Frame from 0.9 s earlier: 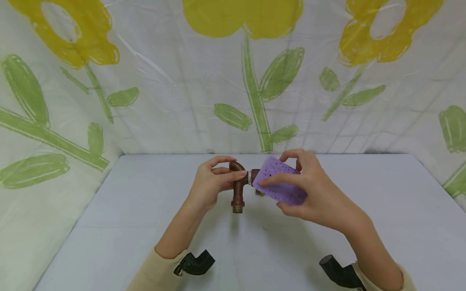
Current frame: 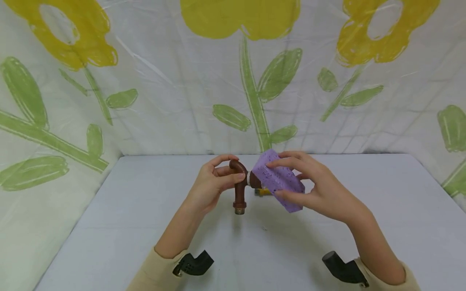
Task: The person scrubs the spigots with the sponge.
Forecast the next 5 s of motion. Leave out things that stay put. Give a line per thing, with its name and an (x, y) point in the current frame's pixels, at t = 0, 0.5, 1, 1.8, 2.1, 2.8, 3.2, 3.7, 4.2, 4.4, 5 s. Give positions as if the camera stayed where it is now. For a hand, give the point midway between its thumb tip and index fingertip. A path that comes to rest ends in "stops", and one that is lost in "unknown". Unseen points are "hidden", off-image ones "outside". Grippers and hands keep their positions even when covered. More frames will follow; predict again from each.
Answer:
brown spigot: (241, 181) (242, 178) (243, 179) (241, 175) (243, 176) (243, 177) (243, 176) (243, 176) (241, 175) (242, 176) (234, 167)
purple sponge: (278, 180) (277, 180) (273, 177) (274, 176) (272, 175) (276, 171) (275, 170) (275, 171) (272, 172) (273, 172) (279, 167)
left hand: (238, 168) (235, 165) (236, 164) (234, 161) (236, 161) (237, 163) (235, 162) (237, 161) (236, 160) (237, 163) (225, 155)
right hand: (271, 180) (274, 173) (262, 180) (273, 169) (267, 178) (274, 164) (273, 166) (273, 166) (270, 169) (271, 168) (275, 162)

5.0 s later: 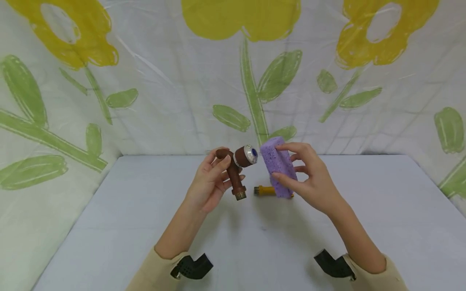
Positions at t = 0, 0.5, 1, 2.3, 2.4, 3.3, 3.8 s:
brown spigot: (234, 167) (228, 166) (231, 162) (225, 171) (225, 173) (226, 181) (227, 182)
purple sponge: (279, 167) (292, 168) (302, 169) (323, 176) (323, 176) (320, 184) (320, 184)
left hand: (226, 155) (220, 155) (224, 157) (226, 167) (226, 169) (228, 179) (229, 181)
right hand: (274, 163) (287, 163) (296, 162) (320, 168) (320, 169) (315, 175) (314, 176)

